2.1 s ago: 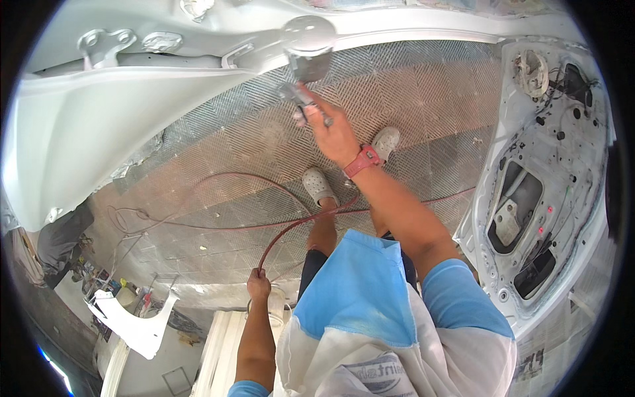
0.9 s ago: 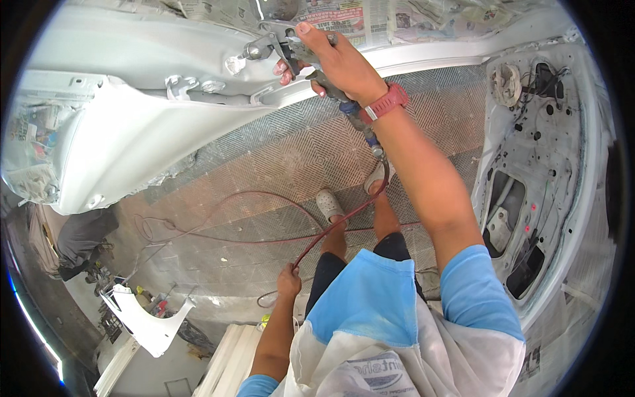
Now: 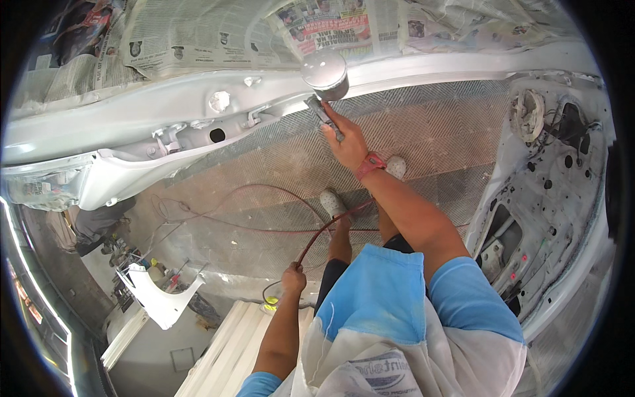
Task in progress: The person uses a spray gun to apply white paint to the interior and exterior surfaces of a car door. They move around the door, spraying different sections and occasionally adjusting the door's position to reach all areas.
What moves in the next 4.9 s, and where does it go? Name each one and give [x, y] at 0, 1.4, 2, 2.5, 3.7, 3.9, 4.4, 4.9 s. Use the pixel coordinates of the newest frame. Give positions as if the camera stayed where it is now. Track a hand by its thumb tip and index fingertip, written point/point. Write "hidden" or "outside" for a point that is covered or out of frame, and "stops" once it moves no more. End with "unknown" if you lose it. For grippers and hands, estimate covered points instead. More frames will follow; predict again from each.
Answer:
metal spray gun with paint cup: [320, 100] [157, 130] [284, 122] [582, 156] [584, 84] [532, 75] [529, 74] hidden
red air hose: [316, 236] [327, 253] [322, 241] [337, 194] [369, 150] [361, 151] [346, 151] [382, 125]
left hand: [301, 266]/[298, 265] [308, 272]/[306, 267] [296, 261]/[295, 256] [290, 217]/[289, 213] [324, 174]/[323, 172] [321, 172]/[318, 172] [305, 176]/[302, 178] [329, 165]/[329, 166]
right hand: [322, 125]/[324, 101] [166, 134]/[178, 130] [299, 151]/[294, 122] [567, 153]/[577, 134] [574, 73]/[585, 82] [522, 69]/[534, 73] [515, 68]/[529, 75] unknown

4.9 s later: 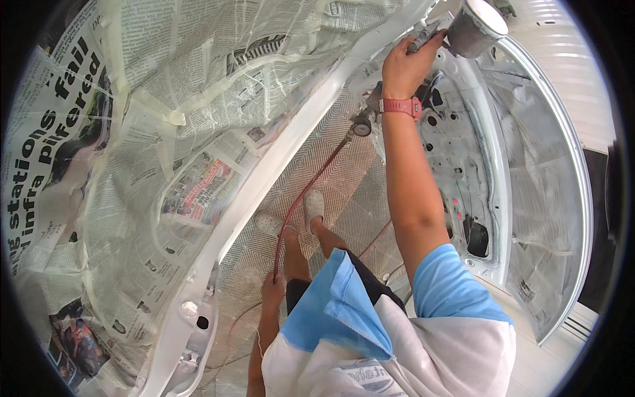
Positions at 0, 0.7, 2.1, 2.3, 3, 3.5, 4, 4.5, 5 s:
metal spray gun with paint cup: [434, 33] [333, 101] [508, 135] [515, 133] [534, 313] [512, 363] [536, 372] [602, 222] [525, 45]
red air hose: [287, 218] [270, 256] [282, 234] [320, 256] [394, 275] [405, 289] [382, 313] [340, 252] [308, 231]
left hand: [279, 275]/[280, 274] [270, 295]/[271, 296] [270, 300]/[270, 299] [288, 305]/[286, 301] [343, 309]/[340, 301] [360, 305]/[358, 295] [354, 298]/[352, 288] [282, 272]/[282, 266] [261, 284]/[264, 282]
right hand: [407, 36]/[446, 31] [319, 115]/[337, 100] [492, 132]/[518, 126] [497, 145]/[518, 124] [526, 314]/[539, 308] [511, 363]/[514, 355] [539, 378]/[536, 365] unknown

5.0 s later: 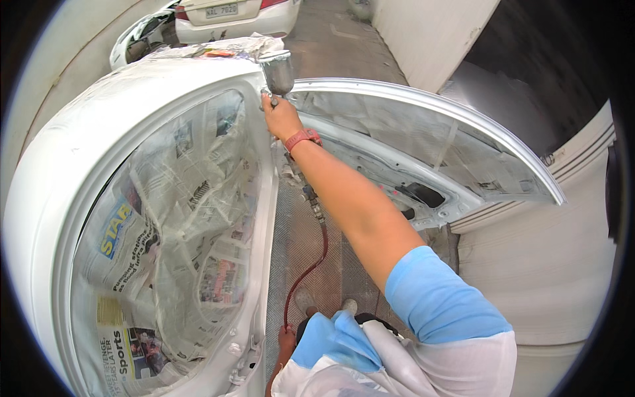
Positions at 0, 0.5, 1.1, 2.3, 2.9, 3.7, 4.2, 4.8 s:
metal spray gun with paint cup: [275, 92] [517, 149] [567, 242] [561, 242] [449, 252] [359, 182] [323, 144] [430, 166]
red air hose: [303, 276] [372, 288] [407, 295] [523, 298] [431, 315] [335, 258] [313, 223] [333, 209]
left hand: [290, 326]/[292, 325] [322, 293]/[322, 290] [369, 298]/[365, 293] [442, 284]/[435, 271] [491, 257]/[510, 227] [332, 262]/[330, 264] [308, 266]/[304, 264] [318, 249]/[317, 244]
right hand: [261, 95]/[266, 100] [521, 151]/[501, 152] [574, 247]/[564, 234] [567, 252]/[559, 232] [438, 288]/[434, 273] [372, 194]/[355, 174] [320, 154]/[320, 137] [451, 176]/[436, 158]

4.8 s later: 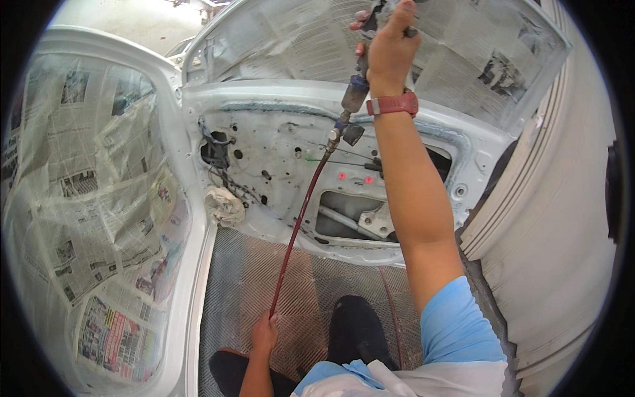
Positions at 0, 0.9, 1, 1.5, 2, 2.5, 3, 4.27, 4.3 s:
metal spray gun with paint cup: [375, 25] [584, 84] [587, 94] [533, 72] [525, 98] [573, 171] [525, 140] [585, 155] [585, 161]
red air hose: [288, 253] [385, 241] [395, 244] [368, 243] [381, 254] [432, 305] [412, 323] [427, 293] [426, 293]
left hand: [273, 317]/[271, 312] [327, 292]/[328, 281] [333, 292]/[334, 281] [314, 307]/[314, 298] [321, 313]/[321, 304] [362, 313]/[367, 304] [348, 315]/[353, 308] stops

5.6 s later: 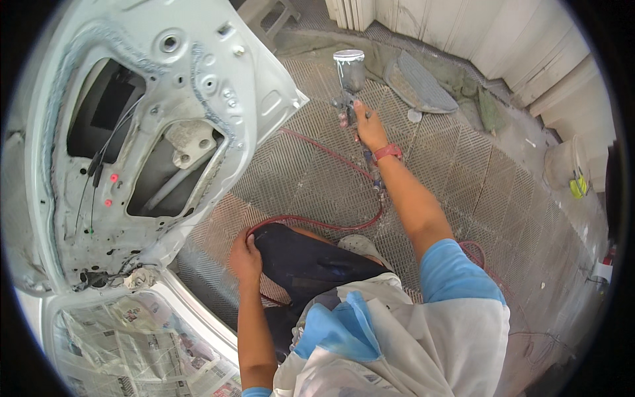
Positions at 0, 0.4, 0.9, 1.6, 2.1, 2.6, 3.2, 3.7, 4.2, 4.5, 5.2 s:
metal spray gun with paint cup: [348, 95] [304, 166] [341, 109] [334, 73] outside outside [335, 50] [301, 180] [189, 273] [201, 270] [259, 205]
red air hose: [308, 219] [288, 217] [308, 208] [315, 201] [307, 186] [290, 177] [299, 211] [253, 266] [252, 310] [242, 337] [240, 347]
left hand: [251, 236]/[246, 228] [262, 221]/[260, 214] [263, 218]/[262, 209] [266, 212]/[264, 205] [261, 211]/[258, 205] [247, 217]/[243, 212] [248, 231]/[243, 224] [239, 282]/[235, 275] [241, 315]/[238, 317] [247, 332]/[244, 332] [241, 322]/[239, 322]
right hand: [355, 102]/[346, 108] [320, 177]/[309, 166] [353, 119]/[338, 111] [357, 68]/[337, 92] outside/[323, 4] unknown

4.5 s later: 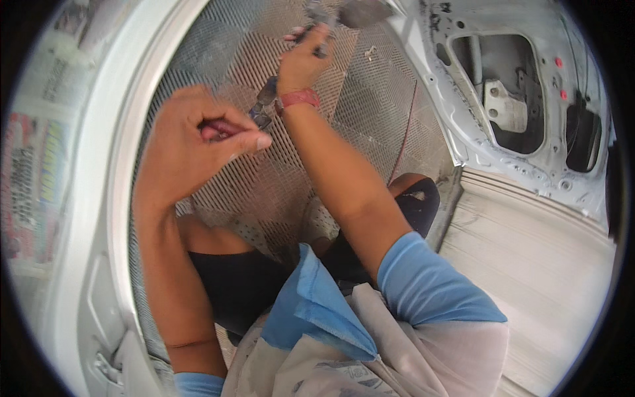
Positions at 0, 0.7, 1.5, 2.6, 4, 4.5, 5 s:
metal spray gun with paint cup: [327, 18] [417, 135] [275, 25] [160, 306] [230, 147] hidden hidden
red air hose: [223, 129] [171, 125] [298, 170] [277, 287] [303, 277] outside outside
left hand: [261, 147]/[246, 134] [298, 133]/[287, 125] [288, 147]/[275, 139] [273, 306]/[269, 295] [271, 294]/[257, 285] unknown
right hand: [322, 26]/[312, 21] [417, 137]/[408, 128] [284, 29]/[277, 47] [186, 316]/[168, 302] [277, 195]/[237, 142] unknown

